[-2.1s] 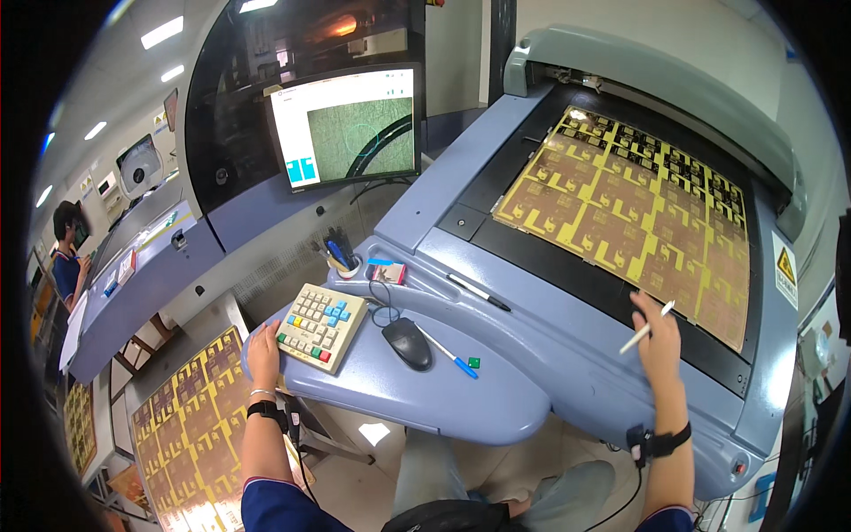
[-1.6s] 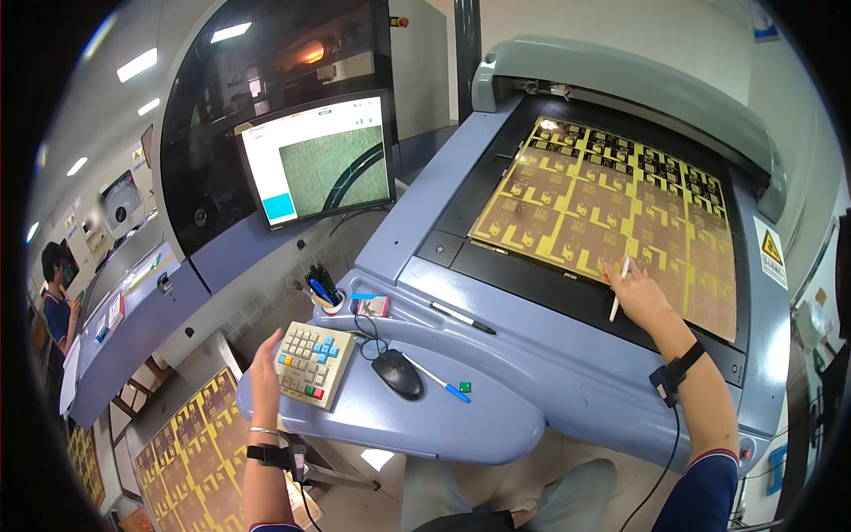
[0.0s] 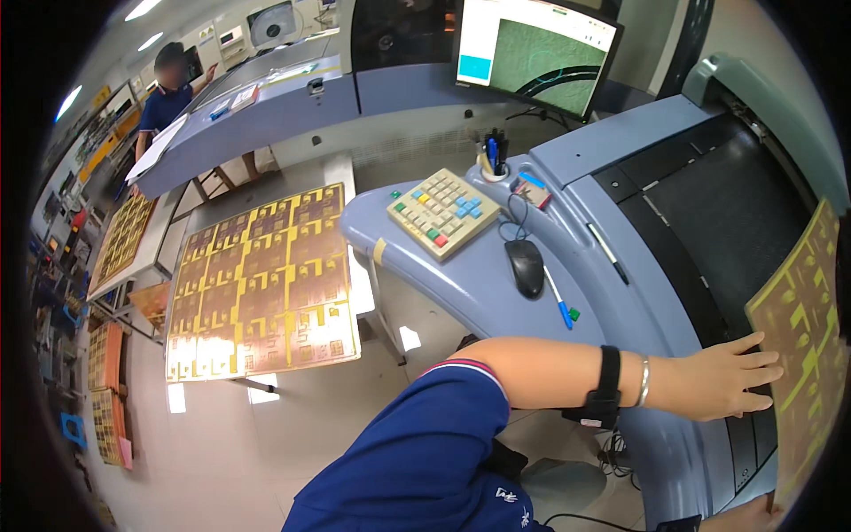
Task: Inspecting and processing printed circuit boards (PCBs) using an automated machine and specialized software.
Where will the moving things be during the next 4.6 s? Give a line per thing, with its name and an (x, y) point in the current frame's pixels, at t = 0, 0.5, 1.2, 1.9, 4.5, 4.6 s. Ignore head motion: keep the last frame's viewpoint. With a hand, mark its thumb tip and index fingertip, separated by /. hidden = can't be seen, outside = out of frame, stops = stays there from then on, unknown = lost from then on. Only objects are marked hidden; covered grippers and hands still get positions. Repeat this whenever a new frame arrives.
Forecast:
copper and yellow circuit board panel: (806, 352) (782, 310) (766, 273) (756, 267) stops
white pen-shaped craft knife: hidden hidden (742, 439) (683, 416) (668, 410) (668, 410)
left hand: (736, 414)/(764, 398) (728, 310)/(736, 287) (671, 242)/(679, 223) (419, 179)/(426, 170) (381, 195)/(386, 197) (381, 195)/(386, 197)
right hand: (785, 456)/(796, 456) (771, 408)/(775, 398) (730, 409)/(717, 401) (691, 384)/(694, 369) (684, 384)/(684, 371) (684, 384)/(684, 372)

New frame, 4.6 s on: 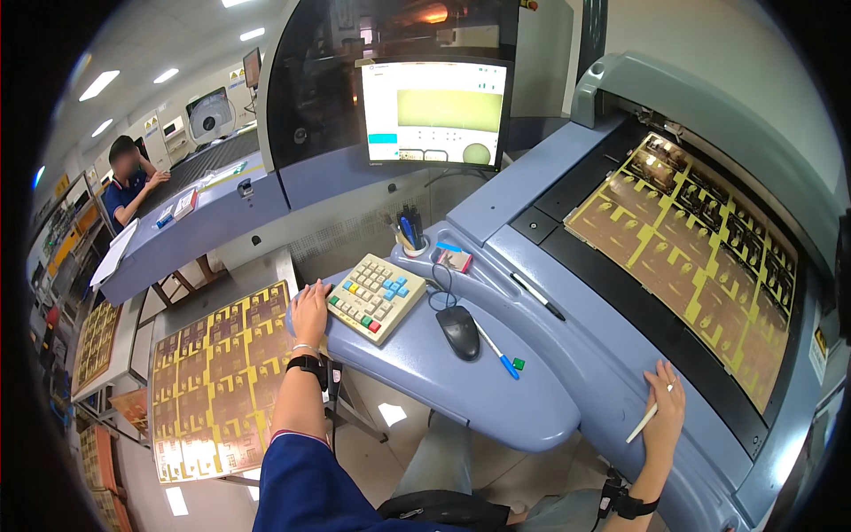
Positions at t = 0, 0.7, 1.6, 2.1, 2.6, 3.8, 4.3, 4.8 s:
copper and yellow circuit board panel: (223, 386) (223, 386) (223, 386) (223, 386) (226, 385) (192, 386) (322, 206) (652, 259)
white pen-shaped craft knife: (646, 419) (647, 419) (660, 411) (666, 407) (714, 349) hidden hidden hidden
left hand: (320, 287)/(327, 286) (323, 287)/(329, 287) (319, 287)/(326, 286) (310, 293)/(319, 287) (255, 418)/(249, 403) (162, 437)/(165, 430) (241, 300)/(251, 292) (465, 224)/(478, 218)

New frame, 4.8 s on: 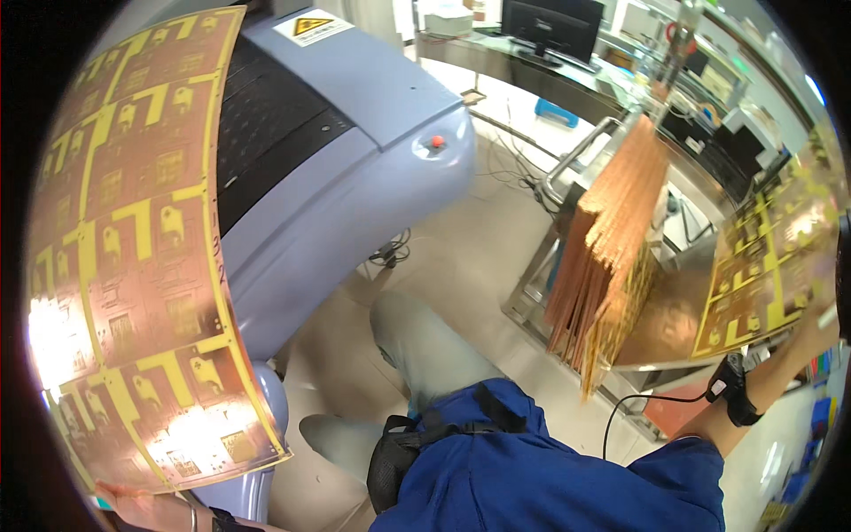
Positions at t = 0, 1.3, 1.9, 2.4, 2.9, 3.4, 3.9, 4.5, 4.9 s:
copper and yellow circuit board panel: (140, 259) (188, 208) (183, 164) (167, 183) (153, 192) stops
white pen-shaped craft knife: hidden (470, 219) (347, 110) (302, 75) (267, 165) (251, 281) (247, 282) (269, 302) (274, 313)
left hand: (116, 461)/(114, 443) (137, 328)/(142, 292) (139, 288)/(163, 278) (140, 317)/(129, 307) (134, 347)/(125, 337) outside outside stops

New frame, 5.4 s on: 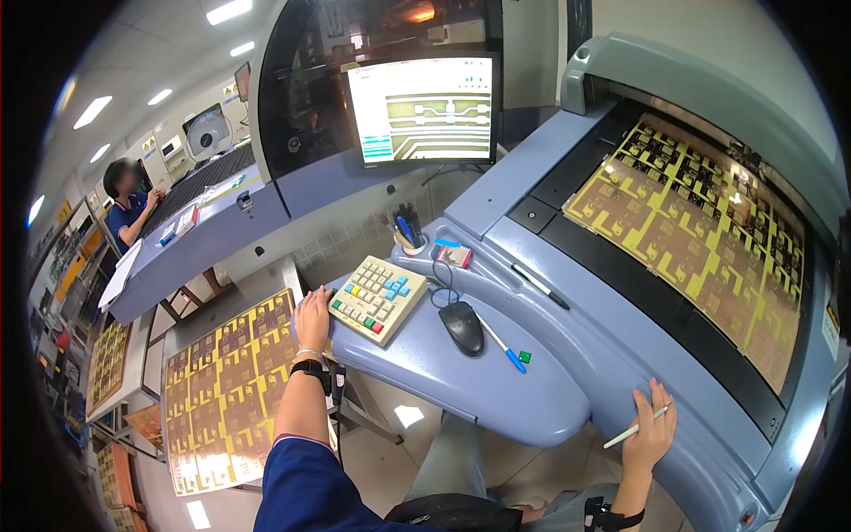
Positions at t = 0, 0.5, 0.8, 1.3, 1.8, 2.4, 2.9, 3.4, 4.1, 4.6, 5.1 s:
white pen-shaped craft knife: (634, 428) (634, 431) (635, 424) (515, 362) (557, 402) (628, 446) (782, 345) (788, 251) (751, 225) stops
white marker with blue ends: (496, 336) (496, 336) (496, 336) (496, 339) (550, 348) (649, 409) (786, 293) (794, 225) (755, 201) (758, 209) (759, 207)
blue marker cap: (516, 360) (516, 360) (516, 360) (525, 375) (534, 390) (575, 420) (556, 355) (568, 343) (596, 327) (594, 332) (591, 335)
left hand: (321, 292)/(328, 291) (321, 294)/(328, 293) (322, 292)/(329, 290) (320, 293)/(328, 290) (465, 382)/(479, 357) (576, 428)/(570, 430) (560, 351)/(560, 366) (589, 335)/(586, 348) (612, 315)/(602, 329) (608, 321)/(602, 331) (606, 325)/(599, 335)
right hand: (640, 409)/(640, 395) (642, 412)/(641, 398) (642, 402)/(640, 386) (510, 359)/(507, 336) (534, 381)/(534, 360) (615, 403)/(604, 414) (782, 309)/(775, 314) (785, 227)/(780, 229) (747, 206)/(745, 207) stops

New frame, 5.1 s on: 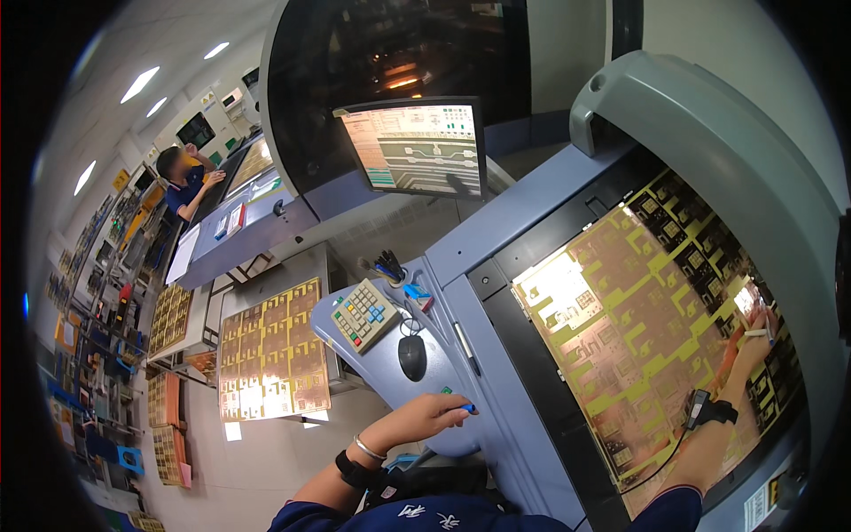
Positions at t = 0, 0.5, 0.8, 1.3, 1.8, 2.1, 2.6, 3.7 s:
white pen-shaped craft knife: (755, 332) (754, 331) (754, 330) (755, 332) (755, 331) (758, 342) (617, 455) (448, 531)
white marker with blue ends: (769, 323) (768, 320) (766, 319) (768, 320) (768, 319) (772, 329) (616, 423) (456, 513)
blue marker cap: (468, 408) (467, 408) (466, 409) (466, 409) (466, 410) (468, 411) (484, 411) (461, 480)
left hand: (466, 414)/(471, 412) (464, 413)/(470, 412) (462, 414)/(469, 412) (464, 415)/(469, 412) (463, 415)/(467, 413) (463, 417)/(468, 414) (479, 418)/(487, 408) (425, 489)/(439, 488)
right hand: (763, 312)/(761, 309) (762, 311)/(760, 307) (761, 310)/(759, 305) (763, 313)/(761, 307) (761, 311)/(759, 307) (765, 321)/(768, 317) (618, 415)/(615, 416) (441, 508)/(456, 503)

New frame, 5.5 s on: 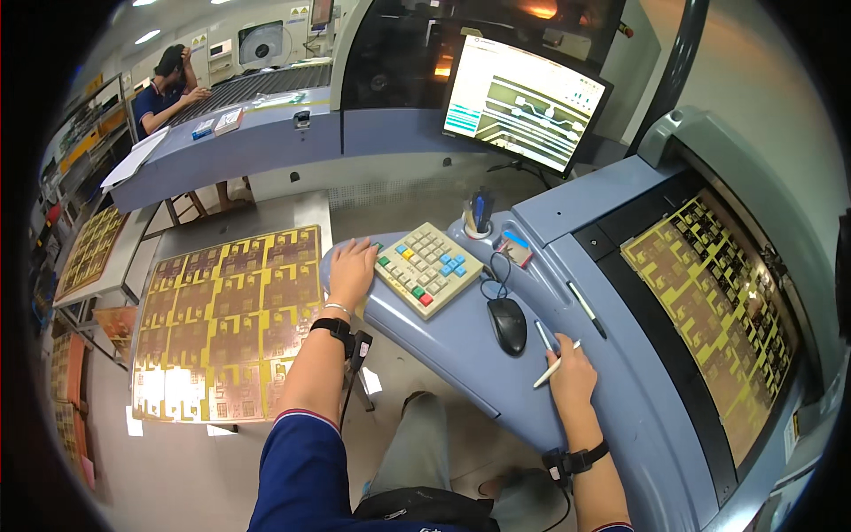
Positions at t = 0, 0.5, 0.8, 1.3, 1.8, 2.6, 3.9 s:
white pen-shaped craft knife: (555, 366) (563, 393) (570, 392) (573, 391) (578, 401) hidden hidden
left hand: (373, 251)/(375, 248) (364, 247)/(370, 245) (363, 245)/(370, 243) (362, 243)/(367, 243) (362, 242)/(367, 242) (360, 242)/(365, 240) (340, 240)/(346, 237)
right hand: (551, 355)/(560, 339) (564, 373)/(569, 357) (571, 371)/(577, 357) (575, 370)/(579, 355) (588, 371)/(589, 354) (470, 492)/(467, 492) (479, 461)/(471, 459)

